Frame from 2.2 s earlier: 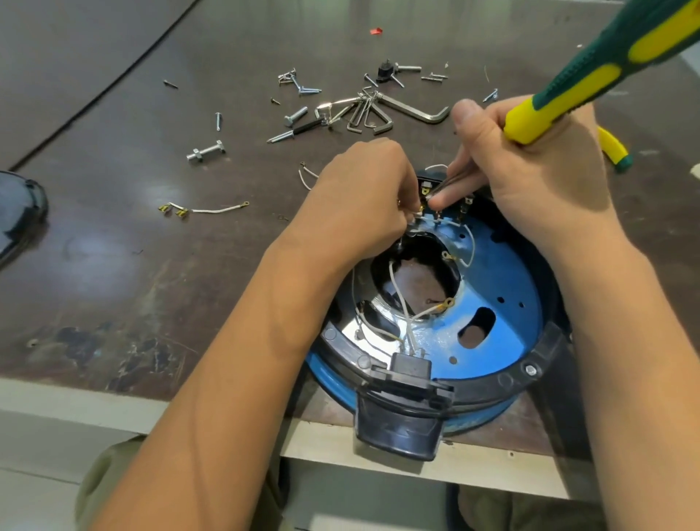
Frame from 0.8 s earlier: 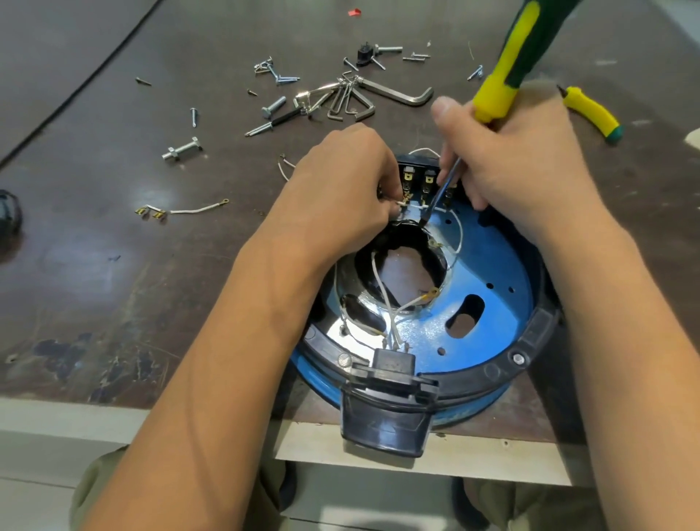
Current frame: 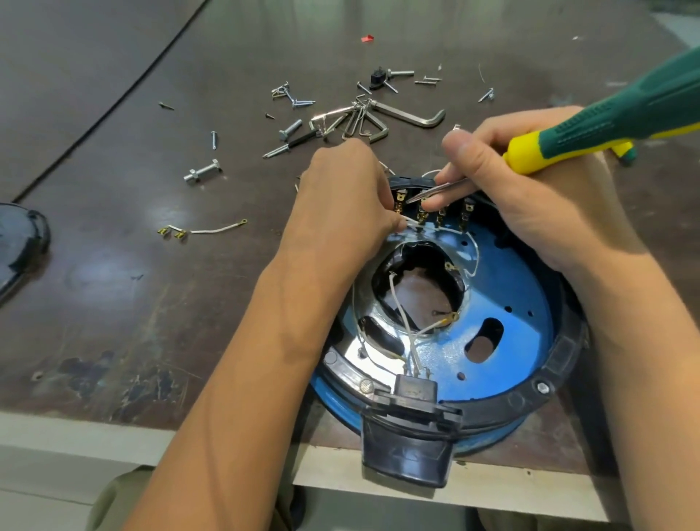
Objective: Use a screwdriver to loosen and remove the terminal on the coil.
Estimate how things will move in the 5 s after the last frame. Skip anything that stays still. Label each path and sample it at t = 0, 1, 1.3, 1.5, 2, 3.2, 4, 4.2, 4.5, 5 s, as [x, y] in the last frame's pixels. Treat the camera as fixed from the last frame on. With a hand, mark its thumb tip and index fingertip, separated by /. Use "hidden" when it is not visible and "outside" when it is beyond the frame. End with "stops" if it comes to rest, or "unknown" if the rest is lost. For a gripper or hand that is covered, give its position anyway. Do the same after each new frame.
green and yellow screwdriver: [569, 138] [538, 112] [464, 166] [454, 150] [502, 110] [540, 99] [536, 106] [538, 104] [548, 117] [527, 102]
left hand: [416, 213]/[397, 203] [415, 220]/[400, 211] [422, 217]/[401, 211] [418, 217]/[400, 209] [417, 218]/[402, 209] [408, 220]/[400, 211] [401, 219]/[396, 213] [398, 220]/[392, 217] [401, 218]/[395, 217] [399, 217]/[399, 215]
right hand: [445, 136]/[448, 181] [436, 115]/[445, 172] [444, 152]/[445, 173] [432, 137]/[433, 164] [444, 94]/[445, 151] [445, 105]/[446, 163] [456, 113]/[454, 162] [452, 107]/[447, 164] [434, 129]/[432, 179] [430, 110]/[434, 172]

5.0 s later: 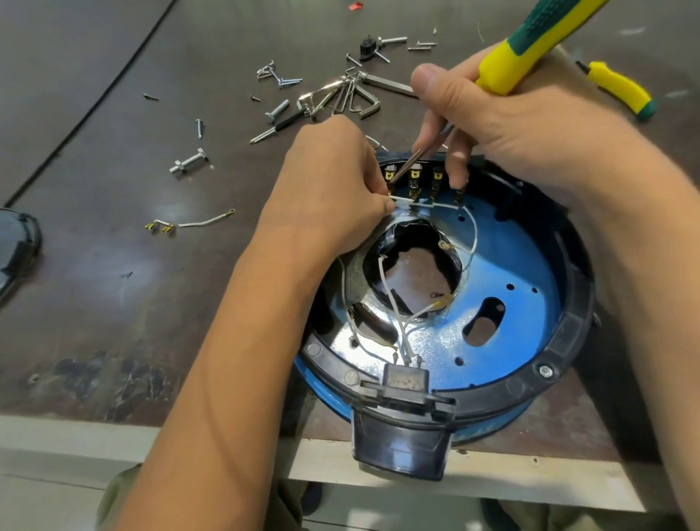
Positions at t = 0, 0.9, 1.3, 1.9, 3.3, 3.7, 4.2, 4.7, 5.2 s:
green and yellow screwdriver: [521, 50] [541, 67] [533, 82] [510, 90] [549, 66] [548, 118] [535, 44] [573, 22] [559, 54]
left hand: [389, 195]/[389, 193] [382, 194]/[386, 196] [382, 194]/[383, 198] [377, 189]/[381, 184] [377, 194]/[386, 197] [377, 190]/[381, 194] [379, 199]/[386, 201] [395, 168]/[384, 177] [329, 152]/[329, 153]
right hand: [411, 71]/[421, 142] [405, 88]/[418, 155] [374, 111]/[409, 170] [372, 111]/[397, 172] [420, 86]/[428, 151] [399, 145]/[430, 191] [416, 53]/[431, 142] outside/[460, 108] [424, 55]/[441, 131]

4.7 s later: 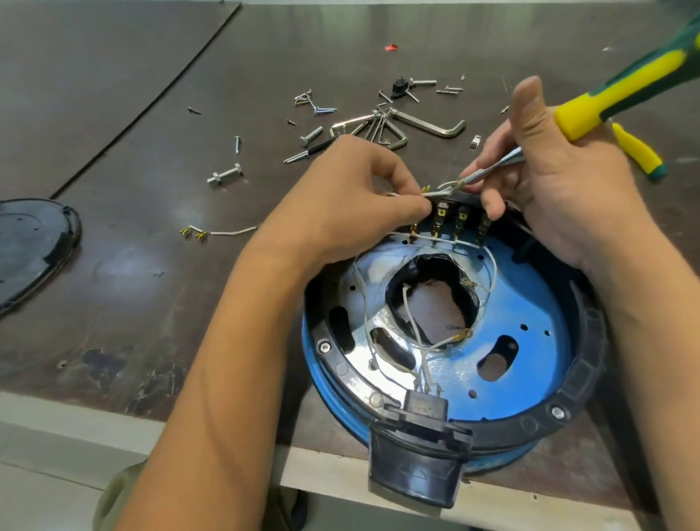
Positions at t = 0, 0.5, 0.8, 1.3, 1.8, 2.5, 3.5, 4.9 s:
green and yellow screwdriver: [596, 105] [582, 130] [633, 141] [660, 138] [686, 145] [682, 242] [619, 249] [604, 150]
left hand: [423, 206]/[413, 213] [363, 185]/[362, 185] [378, 183]/[361, 192] [475, 212]/[470, 211] [474, 208]/[450, 243] [445, 236]/[447, 231] [408, 218]/[408, 223] [389, 225]/[404, 234]
right hand: [524, 76]/[489, 162] [463, 116]/[470, 180] [507, 126]/[515, 184] [523, 115]/[511, 186] [559, 122]/[529, 188] [659, 197]/[581, 207] [582, 200]/[533, 206] [545, 134]/[506, 169]

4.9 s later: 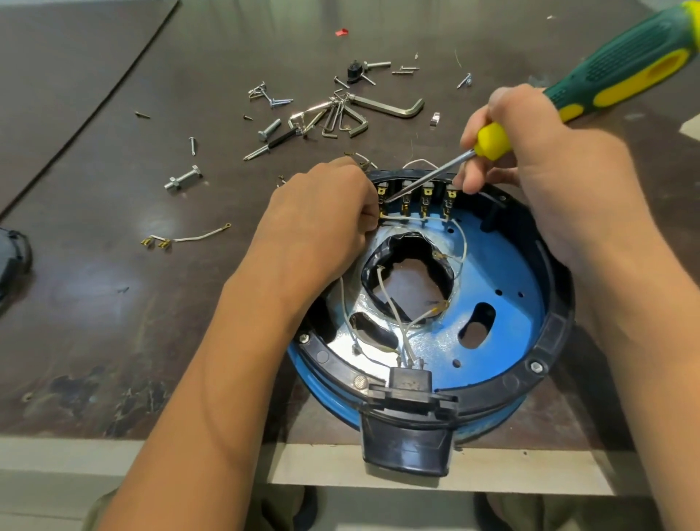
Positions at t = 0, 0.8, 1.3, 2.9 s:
green and yellow screwdriver: [552, 107] [532, 109] [521, 110] [544, 107]

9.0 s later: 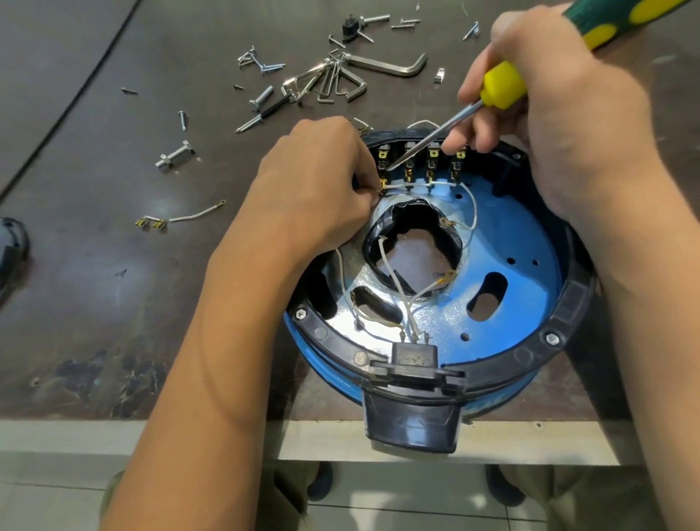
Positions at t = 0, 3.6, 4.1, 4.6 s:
green and yellow screwdriver: [545, 57] hidden [611, 75] [609, 59]
left hand: [365, 182]/[381, 185] [392, 180]/[406, 183] [388, 184]/[404, 182] [393, 188]/[406, 188]

